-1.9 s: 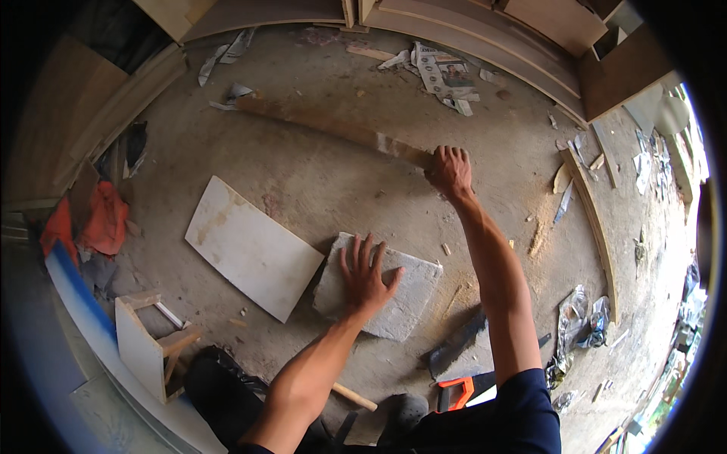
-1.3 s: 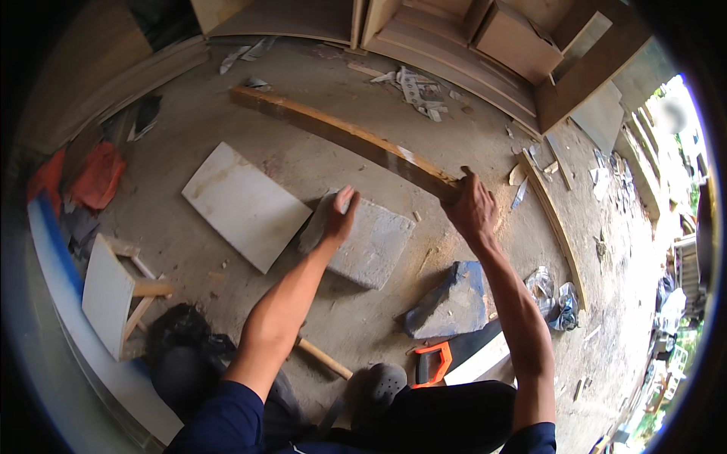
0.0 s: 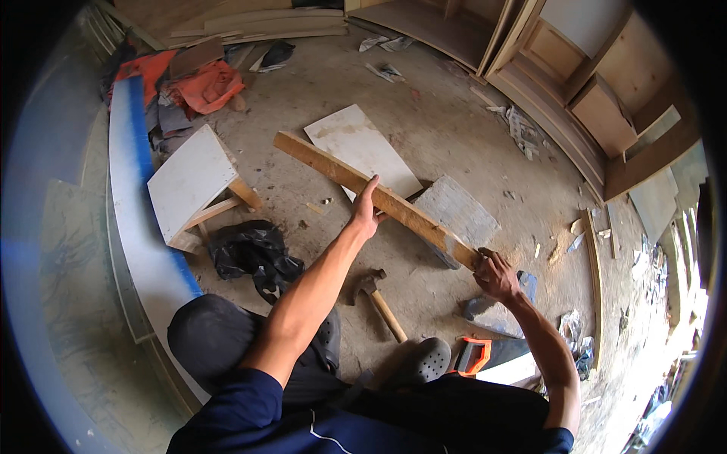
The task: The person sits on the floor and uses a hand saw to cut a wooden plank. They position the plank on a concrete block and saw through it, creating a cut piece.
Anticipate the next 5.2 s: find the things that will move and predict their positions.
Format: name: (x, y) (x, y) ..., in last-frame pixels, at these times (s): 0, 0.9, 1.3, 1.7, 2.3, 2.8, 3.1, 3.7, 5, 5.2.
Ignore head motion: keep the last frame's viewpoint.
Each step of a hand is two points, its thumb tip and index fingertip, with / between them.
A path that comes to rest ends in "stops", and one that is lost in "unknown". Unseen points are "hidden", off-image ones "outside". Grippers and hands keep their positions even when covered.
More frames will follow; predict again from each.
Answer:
long wooden plank with white mark: (378, 196) (375, 205) (381, 205) (447, 234) (507, 251) (499, 208) (438, 171) (432, 157) (448, 241) (454, 243)
blue-painted stone: (502, 309) (502, 309) (502, 309) (502, 309) (502, 309) (502, 309) (502, 309) (502, 309) (566, 272) (563, 273)
left hand: (377, 181)/(380, 184) (375, 189)/(369, 193) (380, 189)/(376, 197) (432, 214)/(437, 218) (473, 213)/(473, 221) (482, 181)/(476, 177) (416, 129)/(404, 126) (457, 118)/(461, 130) (447, 245)/(438, 227) (460, 251)/(450, 236)
right hand: (479, 274)/(480, 260) (469, 281)/(469, 268) (474, 288)/(471, 282) (485, 294)/(503, 264) (529, 294)/(540, 281) (503, 230)/(521, 211) (453, 270)/(449, 255) (475, 258)/(484, 257) (526, 285)/(534, 269) (496, 283)/(511, 255)

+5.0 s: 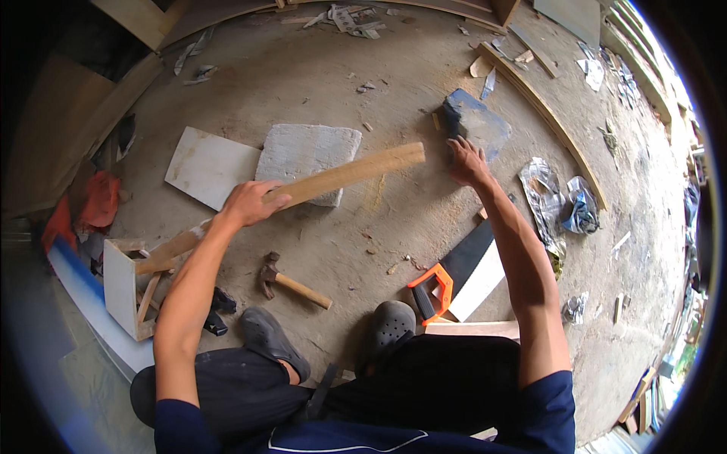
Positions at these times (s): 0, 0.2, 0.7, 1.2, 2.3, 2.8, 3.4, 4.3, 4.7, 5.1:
long wooden plank with white mark: (290, 194) (294, 192) (330, 160) (331, 156) (342, 153) (356, 150) stops
claw hammer with wooden handle: (293, 285) (293, 285) (293, 285) (293, 285) (293, 285) (302, 274) (373, 262) (495, 311) stops
hand saw with orange handle: (460, 262) (460, 262) (460, 262) (460, 262) (460, 262) (460, 262) (460, 262) (461, 259) (462, 258) (447, 248)
left hand: (289, 199)/(280, 185) (313, 192)/(303, 181) (291, 163)/(259, 152) (289, 187)/(245, 179) (344, 197)/(308, 170) (341, 205)/(311, 172) (348, 171)/(344, 173) (430, 274)/(423, 261) (426, 280)/(419, 267) (415, 260)/(411, 251)
right hand: (441, 168)/(442, 143) (392, 191)/(391, 150) (426, 187)/(431, 171) (425, 184)/(431, 162) (435, 175)/(447, 143) (324, 289)/(323, 270) (398, 270)/(405, 265) (478, 311)/(496, 316) (442, 311)/(463, 291) (461, 299)/(472, 283)

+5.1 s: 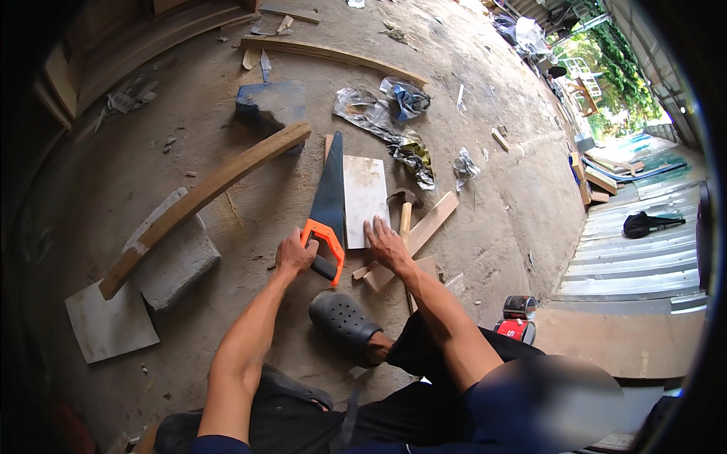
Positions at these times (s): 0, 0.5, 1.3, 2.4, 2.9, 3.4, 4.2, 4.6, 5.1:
long wooden plank with white mark: (198, 197) (198, 197) (198, 197) (201, 204) (208, 210) (199, 214) (210, 204) stops
hand saw with orange handle: (328, 210) (342, 192) (177, 140) (290, 70) (286, 87) (292, 157) (297, 165) (302, 165) (304, 159)
left hand: (313, 241)/(304, 238) (325, 227)/(316, 223) (193, 193)/(186, 199) (250, 188)/(227, 164) (232, 198)/(220, 178) (174, 204)/(166, 200) (237, 182)/(223, 181) stops
right hand: (376, 237)/(371, 219) (364, 214)/(369, 201) (219, 217)/(213, 204) (358, 75)/(358, 74) (368, 81)/(368, 91) (351, 127)/(354, 136) (341, 128)/(348, 134) (342, 124)/(354, 138) (340, 119)/(354, 133)

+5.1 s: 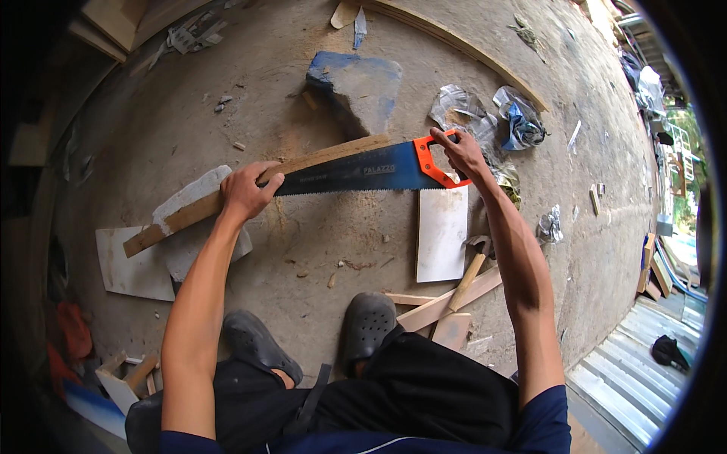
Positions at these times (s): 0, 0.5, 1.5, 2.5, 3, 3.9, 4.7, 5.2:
long wooden plank with white mark: (257, 182) (259, 181) (249, 185) (249, 187) (240, 191) (239, 188) (247, 187) (246, 187)
hand saw with orange handle: (373, 169) (369, 171) (369, 172) (378, 175) (363, 175) (342, 202) (300, 202) (288, 205)
left hand: (280, 177)/(274, 165) (280, 176)/(275, 167) (282, 176)/(278, 165) (289, 179)/(283, 165) (283, 179)/(279, 169) (289, 170)/(285, 171) stops
right hand: (433, 131)/(445, 151) (429, 132)/(442, 150) (431, 132)/(443, 150) (436, 132)/(451, 149) (427, 130)/(443, 147) (423, 156)/(438, 174) (351, 160)/(385, 175) (339, 160)/(377, 165)

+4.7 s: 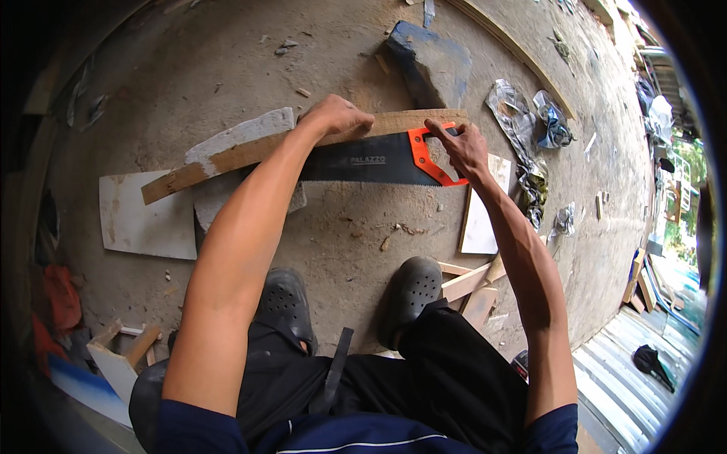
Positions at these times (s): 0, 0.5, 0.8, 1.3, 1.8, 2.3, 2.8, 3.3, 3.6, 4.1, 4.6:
hand saw with orange handle: (363, 159) (353, 159) (348, 152) (351, 154) (348, 153) (350, 155) (349, 155) (351, 162) stops
right hand: (428, 126)/(450, 146) (420, 123)/(446, 136) (417, 118)/(443, 131) (418, 119)/(445, 129) (415, 119)/(452, 126) (418, 120)/(450, 122) (417, 122)/(449, 121) (420, 128)/(447, 127) stops

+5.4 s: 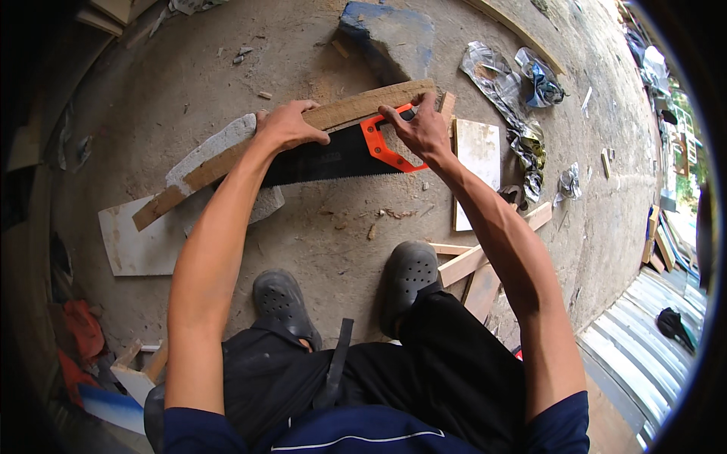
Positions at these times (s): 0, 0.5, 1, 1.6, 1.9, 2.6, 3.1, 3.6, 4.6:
long wooden plank with white mark: (279, 132) (275, 133) (270, 139) stops
left hand: (324, 143)/(309, 113) (269, 124)/(264, 117) (235, 158)/(229, 145) (221, 171)/(220, 155) (223, 173)/(221, 153) (224, 173)/(221, 153) (224, 171)/(221, 153) (226, 169)/(223, 152) (252, 154)/(247, 142)

